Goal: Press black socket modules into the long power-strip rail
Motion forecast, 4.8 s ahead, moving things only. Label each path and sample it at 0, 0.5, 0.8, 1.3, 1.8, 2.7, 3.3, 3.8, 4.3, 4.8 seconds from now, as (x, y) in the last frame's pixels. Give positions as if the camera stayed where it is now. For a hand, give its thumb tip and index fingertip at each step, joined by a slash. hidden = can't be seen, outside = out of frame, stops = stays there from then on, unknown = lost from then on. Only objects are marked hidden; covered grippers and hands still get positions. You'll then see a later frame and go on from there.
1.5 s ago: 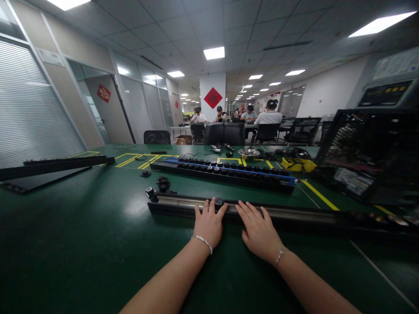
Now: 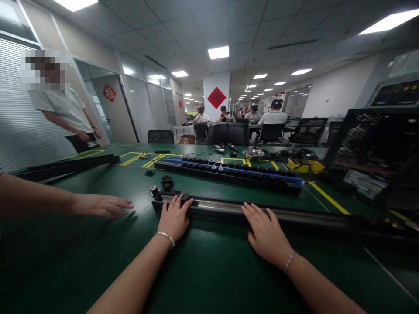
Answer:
black socket module: (186, 198) (176, 196) (169, 196) (165, 196) (158, 196) (144, 203) stops
left hand: (184, 216)/(192, 200) (176, 214)/(182, 198) (168, 212)/(173, 196) (166, 212)/(171, 196) (160, 208)/(163, 194) (152, 210)/(151, 200) (162, 199)/(165, 194) (190, 212)/(194, 202) stops
right hand: (252, 229)/(241, 208) (252, 229)/(241, 208) (254, 228)/(242, 209) (254, 229)/(242, 209) (253, 229)/(242, 209) (253, 229)/(242, 209) (256, 228)/(246, 210) (325, 208)/(335, 201) unknown

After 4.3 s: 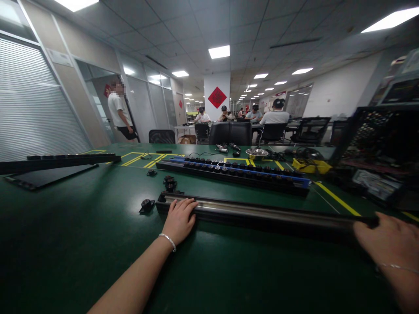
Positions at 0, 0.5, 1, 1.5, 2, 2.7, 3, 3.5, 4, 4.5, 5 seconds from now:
black socket module: hidden (365, 221) (347, 218) (323, 216) (301, 213) (285, 212) (273, 211) (260, 209) (253, 208) (250, 207) (248, 207)
left hand: (193, 214)/(199, 204) (193, 215)/(199, 204) (192, 215)/(199, 205) (192, 215)/(199, 204) (192, 215)/(198, 205) (192, 215)/(198, 205) (192, 214)/(198, 204) (195, 218)/(202, 203) (216, 230)/(226, 212) (254, 238)/(260, 211) (260, 235)/(257, 208)

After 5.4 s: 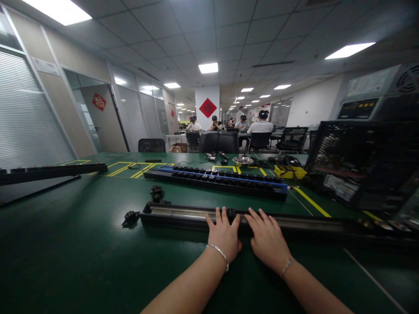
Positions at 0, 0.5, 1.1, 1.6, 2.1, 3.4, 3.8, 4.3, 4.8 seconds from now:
black socket module: (231, 214) (227, 213) (221, 213) (216, 213) (211, 212) (193, 211) (189, 210) (184, 209) (178, 209)
left hand: (240, 242)/(239, 215) (237, 241)/(235, 215) (229, 238)/(229, 214) (223, 235)/(224, 213) (218, 233)/(219, 213) (202, 222)/(201, 211) (197, 219)/(196, 210) (192, 217)/(191, 210) (187, 215)/(185, 209)
right hand: (257, 236)/(245, 216) (257, 235)/(245, 217) (257, 235)/(246, 219) (257, 235)/(246, 219) (256, 234)/(246, 219) (247, 231)/(247, 221) stops

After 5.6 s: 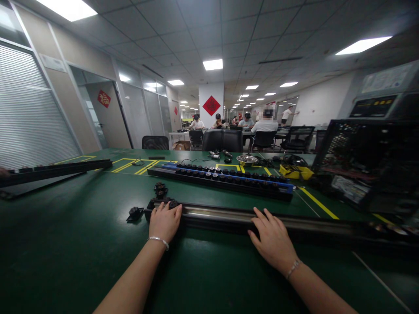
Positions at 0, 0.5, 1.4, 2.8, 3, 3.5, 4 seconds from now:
black socket module: (136, 214) (136, 214) (136, 214) hidden (120, 215) stops
black socket module: (174, 205) (168, 203) (154, 202) hidden (134, 211) stops
left hand: (180, 209)/(180, 207) (173, 206)/(174, 205) (159, 203)/(162, 203) unknown
right hand: (251, 230)/(251, 221) (251, 229)/(251, 222) (251, 230)/(251, 222) (251, 230)/(251, 222) (251, 229)/(252, 222) (294, 215)/(295, 208) (342, 222)/(348, 220)

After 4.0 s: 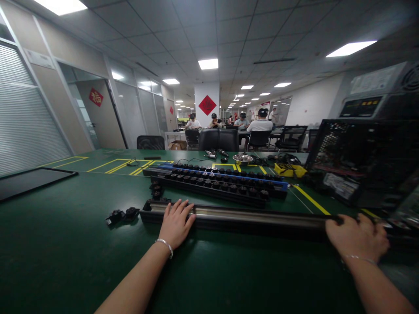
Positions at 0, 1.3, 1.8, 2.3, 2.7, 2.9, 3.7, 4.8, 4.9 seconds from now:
black socket module: (336, 220) (316, 217) (312, 217) (298, 217) (288, 216) (279, 216) (266, 213) (245, 212) (246, 211)
right hand: (334, 217)/(338, 216) (313, 213)/(311, 211) (310, 214)/(306, 213) (297, 213)/(293, 212) (287, 213)/(283, 212) (281, 213)/(278, 211) (267, 217)/(265, 208) (264, 228)/(249, 210) (266, 227)/(252, 210)

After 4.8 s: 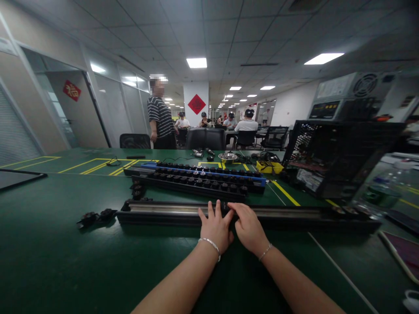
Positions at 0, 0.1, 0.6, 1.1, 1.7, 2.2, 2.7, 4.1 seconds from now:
black socket module: (225, 207) (226, 206) (220, 206) (204, 206) (187, 205) (174, 205) (158, 205) (131, 204)
left hand: (232, 234)/(233, 208) (231, 233)/(233, 208) (224, 229)/(227, 208) (209, 227)/(212, 208) (192, 225)/(195, 207) (186, 220)/(182, 207) (168, 217)/(166, 206) (138, 208)/(140, 205)
right hand: (241, 220)/(228, 205) (242, 220)/(230, 205) (242, 224)/(232, 213) (230, 222)/(233, 216) (230, 221)/(234, 218) stops

